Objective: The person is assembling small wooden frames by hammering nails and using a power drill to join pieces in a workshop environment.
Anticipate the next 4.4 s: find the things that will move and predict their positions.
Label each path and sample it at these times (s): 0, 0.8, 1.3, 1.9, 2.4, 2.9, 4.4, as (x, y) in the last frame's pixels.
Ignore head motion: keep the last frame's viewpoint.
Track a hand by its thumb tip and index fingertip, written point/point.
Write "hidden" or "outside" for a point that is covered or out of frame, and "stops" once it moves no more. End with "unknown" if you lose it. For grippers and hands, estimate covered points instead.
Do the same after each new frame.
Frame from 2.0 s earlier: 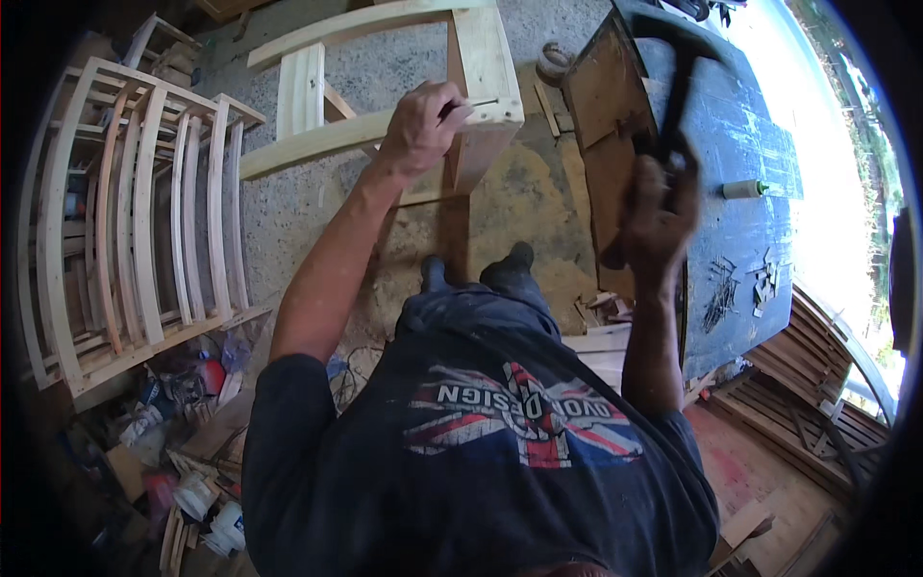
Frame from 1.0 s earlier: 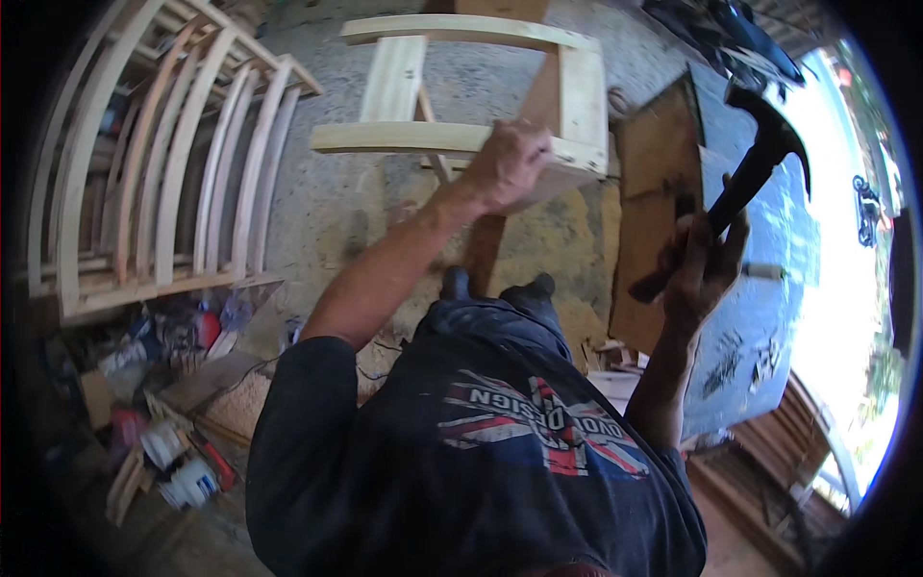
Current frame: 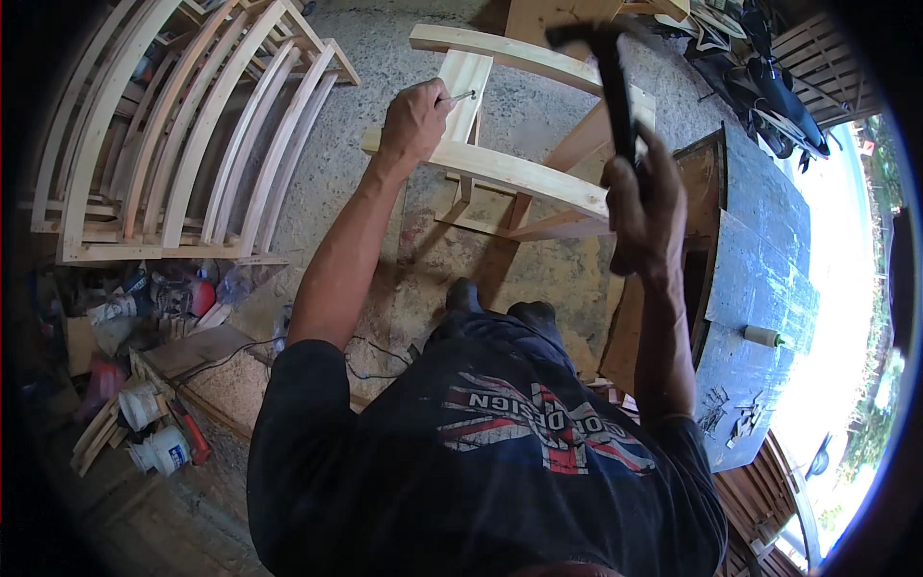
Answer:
black claw hammer: (620, 113) (604, 79) (635, 147) (741, 210) (749, 152) (681, 122) (718, 189)
large metal nail used as a punch: (461, 97) (463, 101) (464, 102) (577, 74) (605, 87) (603, 87) (661, 192)
left hand: (452, 100)/(441, 102) (453, 101)/(442, 104) (454, 104)/(442, 107) (556, 73)/(545, 71) (599, 87)/(587, 82) (595, 85)/(585, 80) (662, 188)/(659, 185)
right hand: (623, 162)/(633, 122) (597, 118)/(607, 80) (595, 114)/(590, 91) (717, 237)/(726, 215) (739, 193)/(746, 172) (703, 133)/(710, 109) (698, 198)/(691, 196)

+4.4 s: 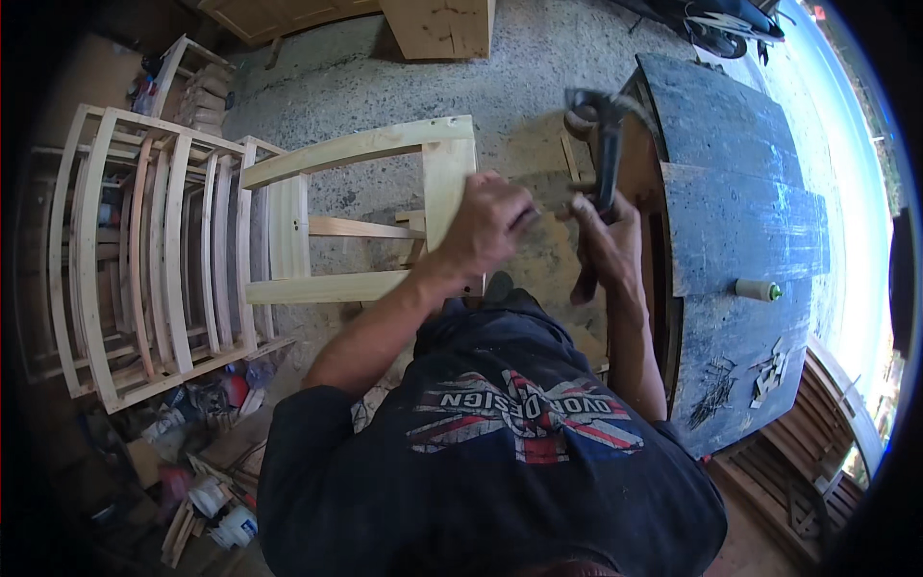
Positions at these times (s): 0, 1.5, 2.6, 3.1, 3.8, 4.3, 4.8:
black claw hammer: (606, 173) (602, 180) (715, 321) hidden hidden hidden hidden
large metal nail used as a punch: (525, 215) (544, 225) hidden hidden hidden hidden hidden
long wooden rack frame: (363, 219) (363, 219) (371, 217) (303, 262) (290, 273) (288, 243) (283, 254)
left hand: (525, 208)/(519, 208) (537, 228)/(536, 222) (446, 178)/(441, 183) (271, 194)/(294, 194) (241, 397)/(247, 395) (280, 364)/(282, 372) (306, 356)/(301, 366)
right hand: (573, 203)/(576, 194) (562, 225)/(565, 223) (704, 323)/(717, 324) (513, 204)/(513, 239) (337, 235)/(345, 235) (295, 234)/(307, 223) (330, 245)/(337, 235)

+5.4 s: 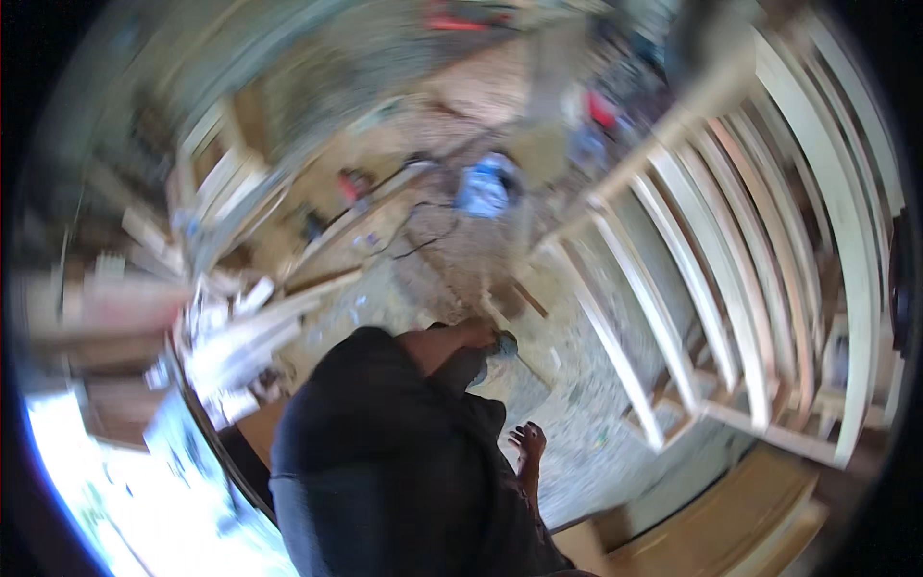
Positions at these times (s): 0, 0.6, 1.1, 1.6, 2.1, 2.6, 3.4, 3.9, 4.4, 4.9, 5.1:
small wooden frame: (219, 162) (219, 162) (240, 160) (274, 140) (350, 110) (353, 105) (368, 106) (363, 104) (370, 108) stops
red power drill: (456, 23) (456, 23) (456, 23) (456, 23) (456, 25) (436, 1) (307, 118) (306, 116) (300, 125) (304, 123) (312, 132)
left hand: (488, 341)/(484, 339) (378, 238)/(390, 228) (224, 199)/(214, 200) (255, 193)/(226, 189) (337, 142)/(303, 145) (328, 120)/(295, 116) (332, 109)/(313, 105) (324, 103)/(310, 102) (323, 103)/(321, 105) (320, 104)/(311, 101) (328, 107)/(316, 104)
right hand: (523, 426)/(526, 421) (534, 399)/(537, 393) (501, 260)/(502, 256) (483, 97)/(485, 87) (470, 52)/(470, 19) (461, 19)/outside (336, 122)/(337, 100) (332, 122)/(334, 101) (320, 131)/(331, 110) (318, 136)/(334, 115) (330, 145)/(345, 122)

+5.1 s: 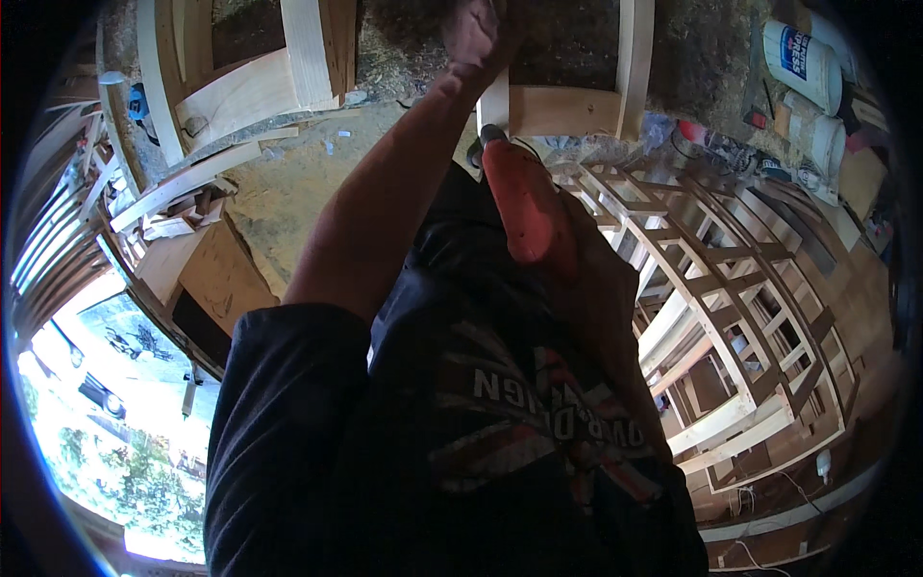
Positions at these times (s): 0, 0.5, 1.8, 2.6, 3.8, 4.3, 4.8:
small wooden frame: (565, 43) (566, 41) (566, 42) (535, 36) (528, 29) (530, 27) (544, 28)
red power drill: (524, 202) (561, 241) (546, 196) (660, 279) hidden hidden hidden
left hand: (520, 2)/outside (526, 1)/outside (525, 4)/outside (493, 7)/outside (626, 64)/outside (625, 63)/outside (640, 71)/outside
right hand: (535, 256)/(567, 195) (575, 312)/(607, 229) (564, 249)/(595, 186) (632, 326)/(679, 280) unknown

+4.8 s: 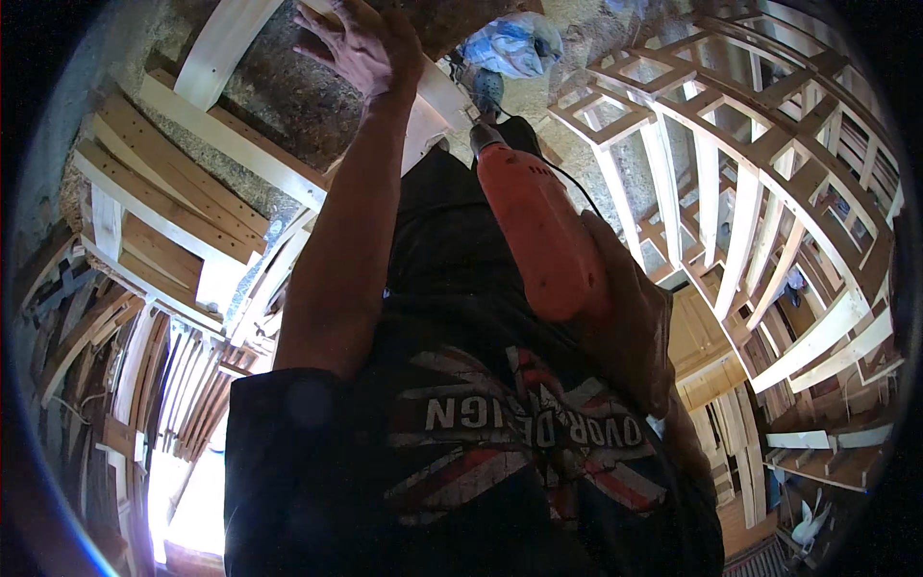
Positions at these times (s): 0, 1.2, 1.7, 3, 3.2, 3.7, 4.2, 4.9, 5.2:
small wooden frame: (300, 89) (297, 84) (293, 80) (306, 34) (330, 19) (326, 36) (318, 42) (322, 80) (322, 80)
red power drill: hidden hidden hidden (757, 263) (771, 156) outside outside stops
dark pencil: hidden hidden hidden hidden hidden hidden hidden outside (360, 93)
left hand: outside (409, 1)/outside (399, 7)/outside (408, 17)/outside (340, 76)/(353, 39) (287, 124)/(265, 93) (289, 136)/(266, 106) (260, 172)/(243, 161) (301, 109)/(299, 90)

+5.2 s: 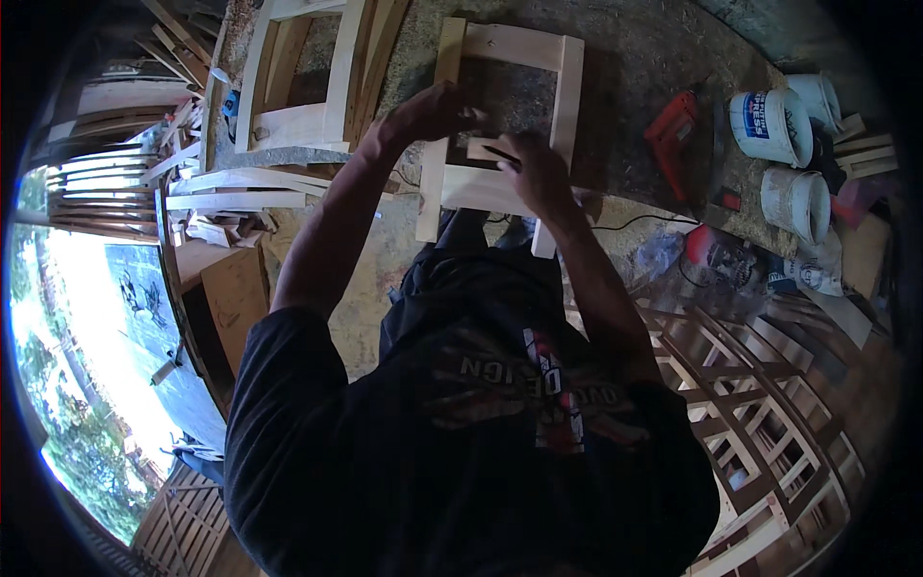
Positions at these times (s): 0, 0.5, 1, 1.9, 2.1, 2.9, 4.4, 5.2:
small wooden frame: (502, 123) (502, 123) (502, 123) (502, 123) (502, 123) (502, 123) (516, 146) (516, 148)
red power drill: (671, 134) (671, 134) (671, 134) (671, 134) (671, 134) (671, 134) (555, 261) hidden
small wooden block: (486, 149) (471, 158) (482, 164) (482, 164) (481, 163) (749, 181) (728, 158) (728, 158)
dark pencil: (500, 154) (489, 161) (521, 164) (510, 159) (510, 171) hidden hidden hidden
left hand: (481, 123)/(489, 114) (476, 162)/(487, 145) (467, 170)/(472, 148) (465, 169)/(473, 149) (461, 167)/(472, 146) (457, 207)/(467, 161) (512, 78)/(497, 39) (506, 75)/(497, 36)
right hand: (501, 168)/(505, 142) (479, 176)/(480, 149) (527, 159)/(525, 163) (520, 153)/(520, 156) (520, 157)/(522, 157) (749, 183)/(761, 186) (560, 326)/(598, 271) unknown

